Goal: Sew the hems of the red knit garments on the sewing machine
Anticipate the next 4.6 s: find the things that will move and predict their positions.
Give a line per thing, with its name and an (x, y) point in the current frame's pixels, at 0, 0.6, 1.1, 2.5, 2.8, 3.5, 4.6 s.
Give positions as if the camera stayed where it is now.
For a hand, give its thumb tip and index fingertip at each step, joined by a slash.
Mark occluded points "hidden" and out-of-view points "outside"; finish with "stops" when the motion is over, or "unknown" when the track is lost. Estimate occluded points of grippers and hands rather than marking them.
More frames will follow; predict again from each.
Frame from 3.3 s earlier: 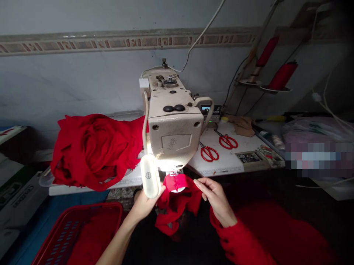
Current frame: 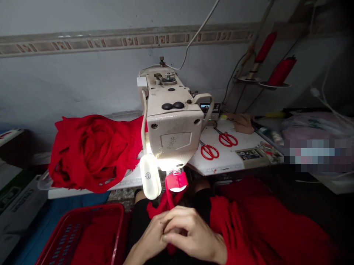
red knit garment: (170, 202) (174, 226) (186, 207) (179, 205) (180, 201) hidden (193, 235)
left hand: (178, 228)/(179, 229) (159, 205)/(165, 198) (169, 211)/(165, 222) (167, 186)/(166, 192) unknown
right hand: (164, 238)/(163, 239) (178, 218)/(181, 226) (197, 185)/(198, 188) (190, 182)/(194, 191) (194, 174)/(196, 183) (196, 179)/(195, 182) (186, 248)/(197, 249)

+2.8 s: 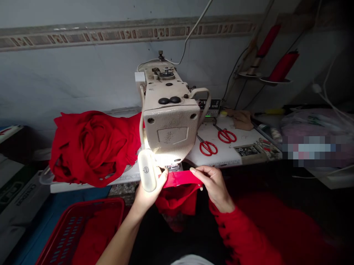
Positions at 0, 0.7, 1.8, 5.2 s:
red knit garment: (178, 195) hidden (190, 226) (210, 204)
right hand: (192, 169)/(194, 178) (194, 174)/(193, 177) (183, 238)/(193, 239) (208, 203)/(207, 198)

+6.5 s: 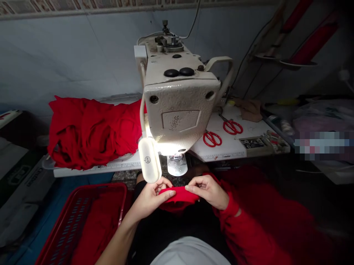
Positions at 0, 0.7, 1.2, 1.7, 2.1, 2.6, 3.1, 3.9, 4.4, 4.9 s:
red knit garment: (178, 199) (174, 189) (181, 179) (171, 180) (163, 182) (184, 212) (178, 202) (179, 192) (182, 179) (180, 180)
left hand: (175, 191)/(173, 190) (168, 172)/(168, 178) unknown
right hand: (184, 187)/(186, 193) (185, 172)/(188, 178) (191, 156)/(193, 162) (194, 163)/(192, 162) (169, 192)/(171, 192) (176, 223)/(192, 226) (184, 189)/(186, 193) (190, 170)/(191, 175) (194, 156)/(195, 161) (196, 164)/(197, 169)

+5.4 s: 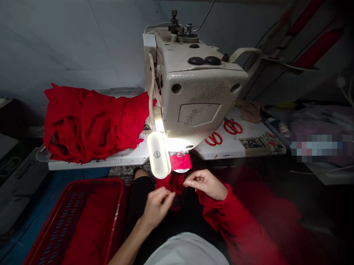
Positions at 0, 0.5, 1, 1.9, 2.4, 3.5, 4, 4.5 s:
red knit garment: (174, 181) (184, 176) (180, 200) (173, 211) (179, 201) (180, 185) (183, 176) (180, 172)
left hand: (171, 194)/(173, 199) (200, 198)/(199, 198) (170, 199)/(169, 202) (175, 208)/(167, 222) (175, 191)/(175, 184) (171, 171)/(171, 175) unknown
right hand: (186, 183)/(186, 185) (182, 190)/(179, 183) (190, 204)/(191, 203) (180, 235)/(167, 208) (180, 194)/(178, 196) (188, 170)/(192, 177) (193, 156)/(195, 162) (195, 161)/(197, 171)

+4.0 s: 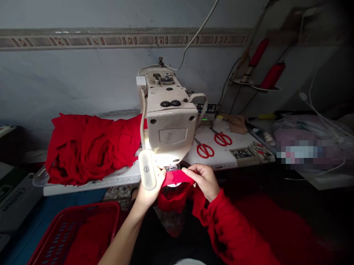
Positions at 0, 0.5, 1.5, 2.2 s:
red knit garment: (176, 190) (174, 186) (177, 223) (177, 207)
right hand: (184, 169)/(186, 175) (186, 173)/(190, 184) (167, 232)/(181, 240) (183, 193)/(185, 201)

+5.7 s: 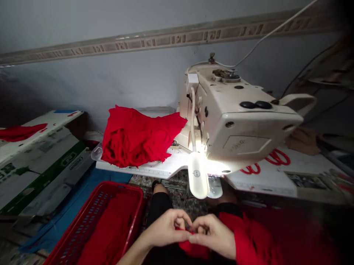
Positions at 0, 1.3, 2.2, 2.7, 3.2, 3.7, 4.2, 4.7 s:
red knit garment: (192, 245) (211, 222) (213, 209) (215, 198) (203, 198) (198, 196) (200, 244) (211, 227)
left hand: (193, 238)/(192, 229) (199, 199)/(202, 204) (204, 181)/(197, 181) (208, 172)/(205, 178) (192, 192)/(190, 197) (196, 200)/(193, 203) (203, 207)/(202, 208) (204, 212)/(203, 207)
right hand: (192, 238)/(192, 235) (223, 205)/(224, 214) (229, 186)/(228, 194) (232, 177)/(229, 184) (231, 191)/(226, 190) (203, 214)/(201, 201) (208, 233)/(218, 243) (220, 213)/(220, 219)

